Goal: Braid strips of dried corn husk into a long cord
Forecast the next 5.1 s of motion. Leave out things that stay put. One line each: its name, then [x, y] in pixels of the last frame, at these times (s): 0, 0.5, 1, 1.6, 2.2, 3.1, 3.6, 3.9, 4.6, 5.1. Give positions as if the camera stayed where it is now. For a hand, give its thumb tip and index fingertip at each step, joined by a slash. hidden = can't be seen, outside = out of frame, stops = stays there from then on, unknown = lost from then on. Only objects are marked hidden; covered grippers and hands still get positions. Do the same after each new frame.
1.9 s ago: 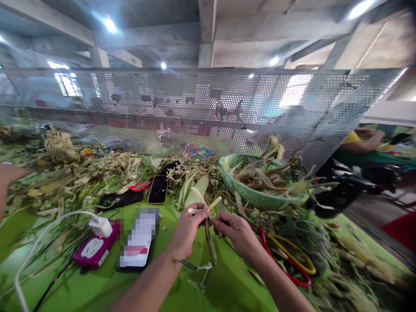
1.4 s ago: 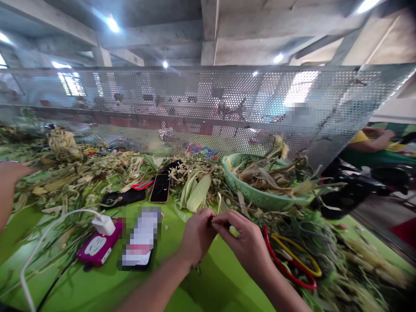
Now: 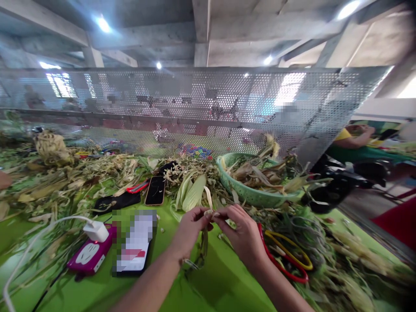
left hand: [214, 214]/[215, 214] [215, 214]/[216, 214] [211, 211]/[212, 211] [206, 207]/[207, 215] [218, 219]/[221, 224] [218, 218]/[216, 220] [217, 221]/[213, 214] [218, 222]/[213, 213] [222, 227]/[216, 215] [222, 228]/[215, 216]

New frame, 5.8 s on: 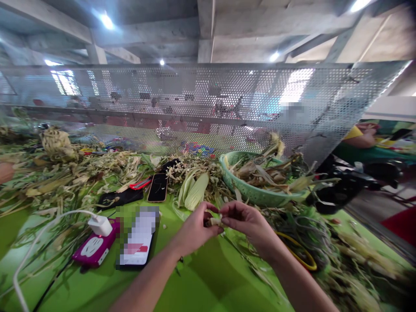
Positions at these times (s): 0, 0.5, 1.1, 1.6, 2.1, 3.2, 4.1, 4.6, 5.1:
bunch of corn husk strips: [216, 221] [214, 223] [214, 220] [217, 218] [217, 220] [219, 214] [211, 210] [216, 214] [216, 216]
left hand: [224, 228]/[218, 212] [225, 233]/[219, 212] [225, 228]/[219, 213] [214, 215]/[212, 221] [217, 220]/[218, 229] [215, 209]/[220, 213] [210, 204]/[209, 214] [212, 209]/[217, 212] [218, 214]/[221, 219]
right hand: [222, 219]/[222, 212] [218, 224]/[219, 218] [217, 220]/[218, 221] [221, 213]/[222, 216] [219, 216]/[219, 218] [228, 205]/[232, 216] [220, 216]/[223, 227] [223, 207]/[222, 214] [222, 208]/[226, 220]

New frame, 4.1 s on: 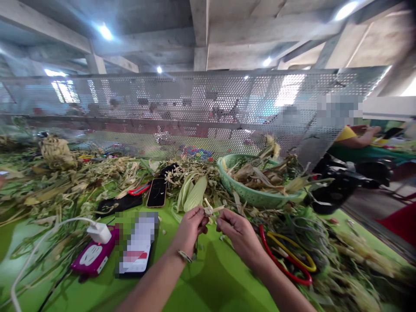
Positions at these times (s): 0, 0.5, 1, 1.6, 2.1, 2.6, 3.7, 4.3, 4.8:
bunch of corn husk strips: [209, 213] [213, 217] [214, 219] [221, 223] [219, 228] [212, 218] [208, 212] stops
left hand: [207, 207]/[207, 217] [210, 212]/[215, 215] [216, 217]/[219, 222] [220, 220]/[222, 227] [227, 231]/[230, 233] [218, 218]/[219, 220] [212, 212]/[208, 209] [214, 214]/[216, 211] [210, 212]/[211, 212]
right hand: [218, 219]/[222, 229] [221, 210]/[220, 216] [220, 211]/[224, 223] [226, 210]/[231, 225] [220, 217]/[223, 224] [225, 210]/[222, 205] [213, 220]/[216, 226] [215, 226]/[215, 232] [214, 227]/[218, 236]

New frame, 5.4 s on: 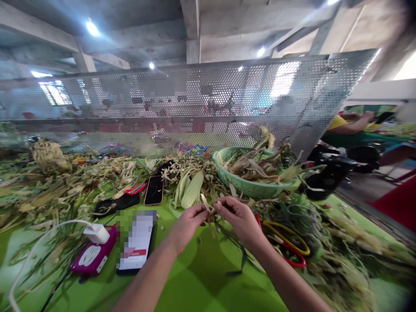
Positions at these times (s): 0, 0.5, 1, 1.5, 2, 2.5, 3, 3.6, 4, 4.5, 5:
bunch of corn husk strips: [212, 215] [215, 221] [212, 220] [210, 232] [207, 210] [210, 212] stops
left hand: [212, 211]/[217, 211] [217, 214]/[223, 214] [217, 215]/[222, 212] [219, 219]/[226, 218] [206, 206]/[207, 206] [207, 210]/[206, 210] [202, 203]/[203, 207] [207, 210]/[206, 206] [204, 205]/[205, 208] [209, 208]/[208, 209] [206, 209]/[205, 210]
right hand: [216, 204]/[214, 209] [219, 205]/[224, 216] [215, 207]/[212, 206] [214, 210]/[211, 213] [206, 215]/[209, 213] [210, 208]/[213, 217] [213, 205]/[212, 211] [213, 205]/[214, 213] [211, 208]/[212, 213] stops

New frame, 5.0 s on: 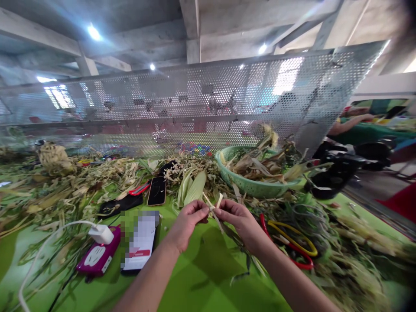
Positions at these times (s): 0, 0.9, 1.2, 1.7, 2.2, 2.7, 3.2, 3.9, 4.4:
bunch of corn husk strips: [214, 211] [214, 212] [214, 212] [209, 211] [210, 212] [208, 218] [208, 217] [214, 217] [217, 218]
left hand: [209, 209]/[208, 211] [212, 209]/[214, 206] [214, 210]/[214, 206] [210, 208]/[208, 209] [207, 205]/[209, 205] [209, 206]/[210, 209] [207, 205]/[209, 208] [215, 214]/[214, 210] [218, 213]/[218, 212]
right hand: [215, 209]/[217, 214] [216, 208]/[221, 213] [214, 209]/[222, 212] [212, 218]/[217, 222] [211, 219]/[214, 218] [213, 213]/[216, 219] [214, 211]/[216, 216] [219, 205]/[222, 211] [221, 203]/[223, 208]

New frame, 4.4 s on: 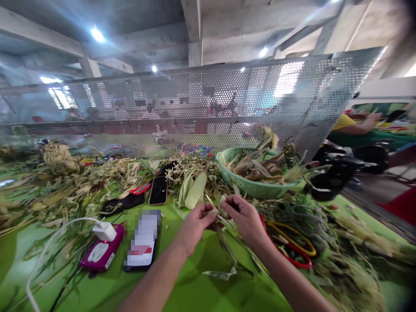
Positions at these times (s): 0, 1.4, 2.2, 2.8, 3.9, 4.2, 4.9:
bunch of corn husk strips: [218, 217] [210, 211] [213, 212] [215, 216] [212, 214] [211, 212] [215, 209]
left hand: [218, 212]/[218, 211] [210, 206]/[208, 206] [213, 208]/[212, 206] [219, 217]/[219, 214] [212, 209]/[213, 207] stops
right hand: [221, 202]/[223, 207] [219, 210]/[218, 213] [219, 209]/[218, 211] [218, 210]/[217, 208] [219, 202]/[222, 209] [215, 209]/[220, 216] [218, 206]/[221, 212]

